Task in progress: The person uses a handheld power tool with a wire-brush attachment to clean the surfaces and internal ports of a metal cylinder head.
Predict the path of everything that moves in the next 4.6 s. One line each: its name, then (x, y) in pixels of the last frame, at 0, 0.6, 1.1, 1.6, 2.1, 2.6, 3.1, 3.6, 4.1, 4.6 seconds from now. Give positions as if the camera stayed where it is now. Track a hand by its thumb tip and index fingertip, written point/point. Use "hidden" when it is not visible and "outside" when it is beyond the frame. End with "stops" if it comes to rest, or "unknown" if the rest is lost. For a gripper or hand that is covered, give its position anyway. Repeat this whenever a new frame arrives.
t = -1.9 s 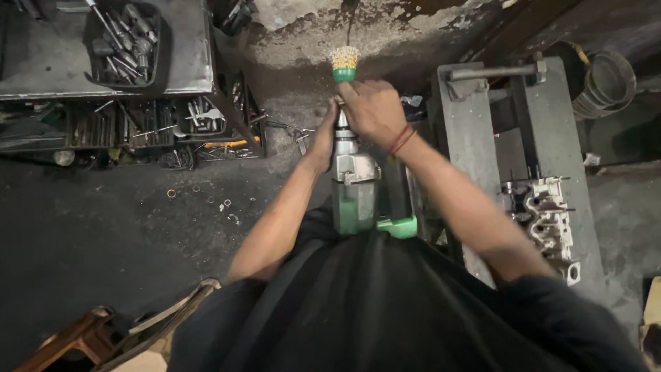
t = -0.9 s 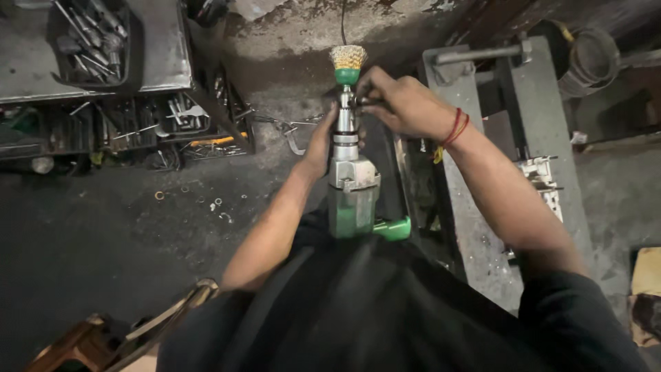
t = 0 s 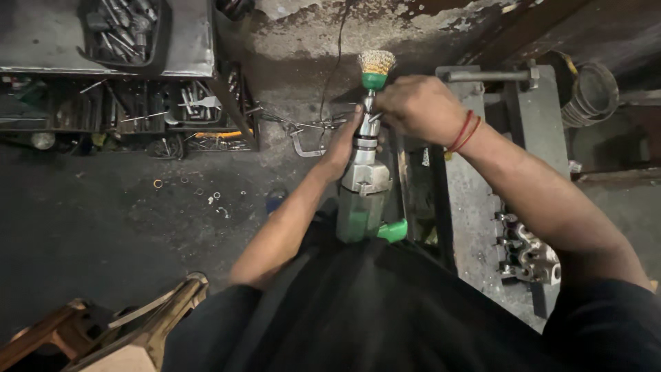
green and silver electric drill: (364, 189) (363, 193) (361, 190) (272, 185) (257, 166) (359, 224) (405, 302) (434, 306) (463, 296) (483, 305)
wire cup brush with green base: (376, 68) (373, 70) (362, 64) (238, 86) (228, 69) (388, 143) (445, 246) (483, 280) (488, 267) (495, 270)
metal chuck key: (377, 116) hidden hidden outside (201, 22) (201, 22) hidden hidden hidden hidden
left hand: (355, 109)/(377, 126) (360, 118)/(373, 118) (353, 117)/(368, 119) (269, 145)/(267, 136) (249, 123)/(253, 120) (383, 174)/(381, 179) (434, 275)/(429, 282) (462, 301)/(454, 305) (462, 280)/(450, 290) (480, 284)/(475, 290)
right hand: (388, 117)/(380, 105) (368, 92)/(378, 97) (368, 82)/(378, 88) outside (287, 153)/(283, 130) (342, 271)/(381, 242) (371, 333)/(399, 333) (419, 314)/(454, 332) (464, 310)/(496, 313) (506, 333)/(525, 312)

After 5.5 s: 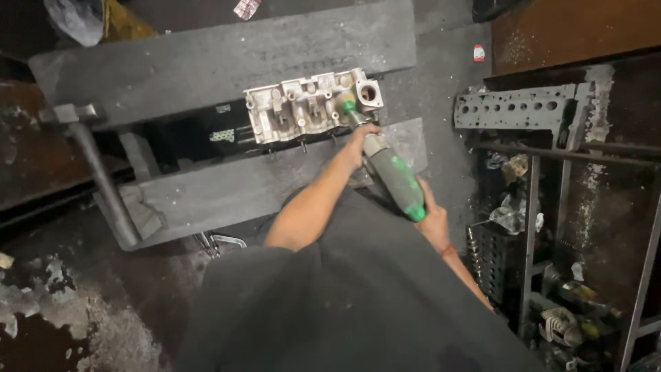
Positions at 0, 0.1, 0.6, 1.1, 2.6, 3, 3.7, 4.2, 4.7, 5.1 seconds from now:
green and silver electric drill: (393, 173) (385, 168) (382, 163) (417, 197) (399, 195) (401, 194) (375, 203) (365, 198) (348, 209) (342, 212)
wire cup brush with green base: (346, 103) (344, 96) (353, 82) (384, 105) (365, 120) (370, 107) (331, 131) (324, 131) (301, 139) (295, 149)
left hand: (376, 129)/(381, 134) (372, 121)/(374, 126) (369, 114)/(374, 115) (413, 145)/(416, 151) (372, 155)/(379, 164) (391, 141)/(394, 150) (359, 153)/(361, 157) (350, 154)/(353, 159) (329, 161)/(332, 166) (323, 163)/(328, 167)
right hand: (414, 212)/(422, 176) (401, 208)/(412, 172) (394, 196)/(409, 163) (421, 241)/(447, 208) (416, 233)/(422, 200) (413, 224)/(428, 195) (390, 240)/(404, 206) (385, 232)/(393, 199) (373, 243)/(374, 209) (369, 234)/(369, 205)

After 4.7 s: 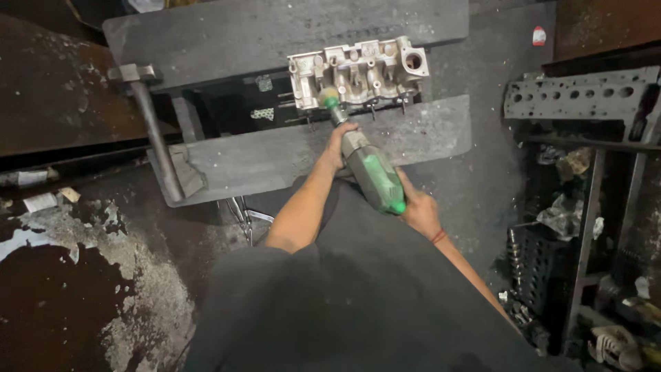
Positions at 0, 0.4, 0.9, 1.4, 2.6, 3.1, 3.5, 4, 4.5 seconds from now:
green and silver electric drill: (372, 170) (366, 175) (374, 128) outside outside outside outside outside (407, 3)
wire cup brush with green base: (328, 98) (322, 109) (308, 49) (324, 37) hidden (336, 36) outside outside outside
left hand: (355, 123)/(359, 129) (350, 126)/(354, 131) (338, 95)/(354, 97) (345, 3)/outside (351, 1)/outside outside outside outside outside
right hand: (395, 204)/(398, 168) (392, 196)/(393, 166) (397, 170)/(398, 125) (445, 1)/outside outside outside (437, 39)/outside (437, 23)/outside (436, 16)/outside

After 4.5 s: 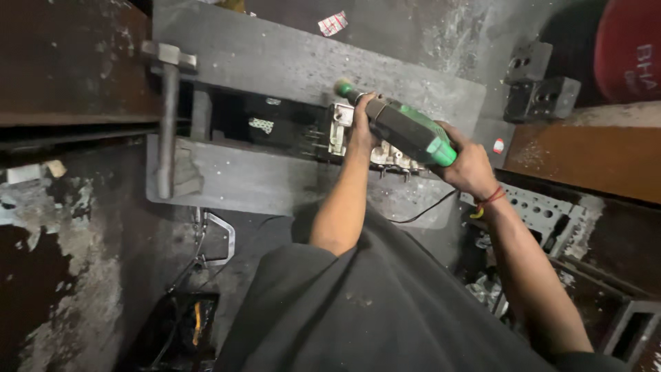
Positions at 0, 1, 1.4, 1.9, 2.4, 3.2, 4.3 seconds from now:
green and silver electric drill: (408, 129) (400, 106) (416, 141) (379, 178) (375, 182) (366, 160) (376, 178)
wire cup brush with green base: (343, 88) (343, 99) (349, 96) (352, 107) (344, 122) (339, 98) (351, 89)
left hand: (369, 93)/(379, 97) (363, 89)/(377, 88) (381, 103)/(394, 104) (361, 130)/(370, 129) (358, 136)/(366, 140) (352, 107)/(363, 113) (367, 116)/(374, 113)
right hand: (428, 162)/(435, 120) (432, 133)/(427, 88) (428, 180)/(445, 135) (400, 222)/(411, 182) (390, 223)/(403, 186) (387, 197)/(397, 161) (379, 210)/(404, 184)

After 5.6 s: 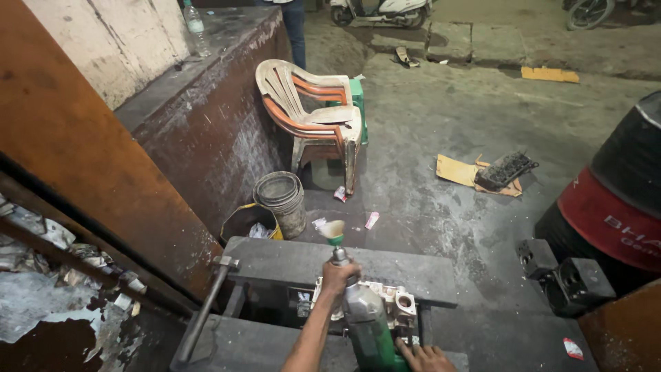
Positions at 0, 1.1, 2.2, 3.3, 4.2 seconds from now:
green and silver electric drill: (368, 322) (357, 346) outside outside outside
wire cup brush with green base: (333, 232) (295, 240) (302, 315) (239, 268) (305, 295)
left hand: (359, 266)/(354, 262) (326, 277)/(325, 276) outside/(347, 369) (241, 353)/(274, 313) outside
right hand: (413, 356)/(395, 332) outside/(399, 358) outside outside outside

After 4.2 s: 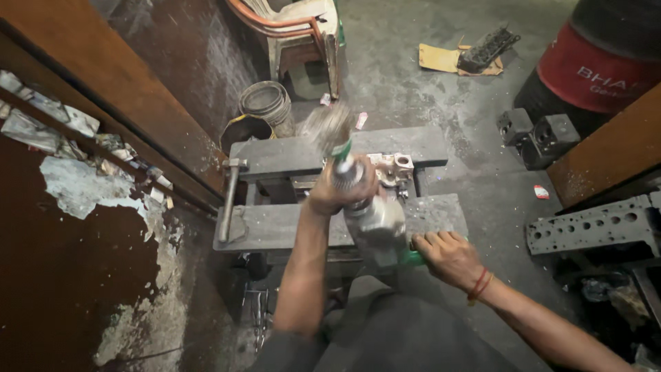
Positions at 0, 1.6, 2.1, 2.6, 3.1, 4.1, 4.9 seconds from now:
green and silver electric drill: (378, 227) (423, 265) (424, 286) (425, 308) (427, 330) outside outside
wire cup brush with green base: (329, 131) (345, 161) (346, 270) (324, 351) outside outside outside
left hand: (367, 179)/(376, 181) (343, 177)/(380, 158) (351, 277)/(340, 273) unknown
right hand: (429, 254)/(419, 238) (463, 291)/(445, 278) (496, 318)/(481, 307) unknown

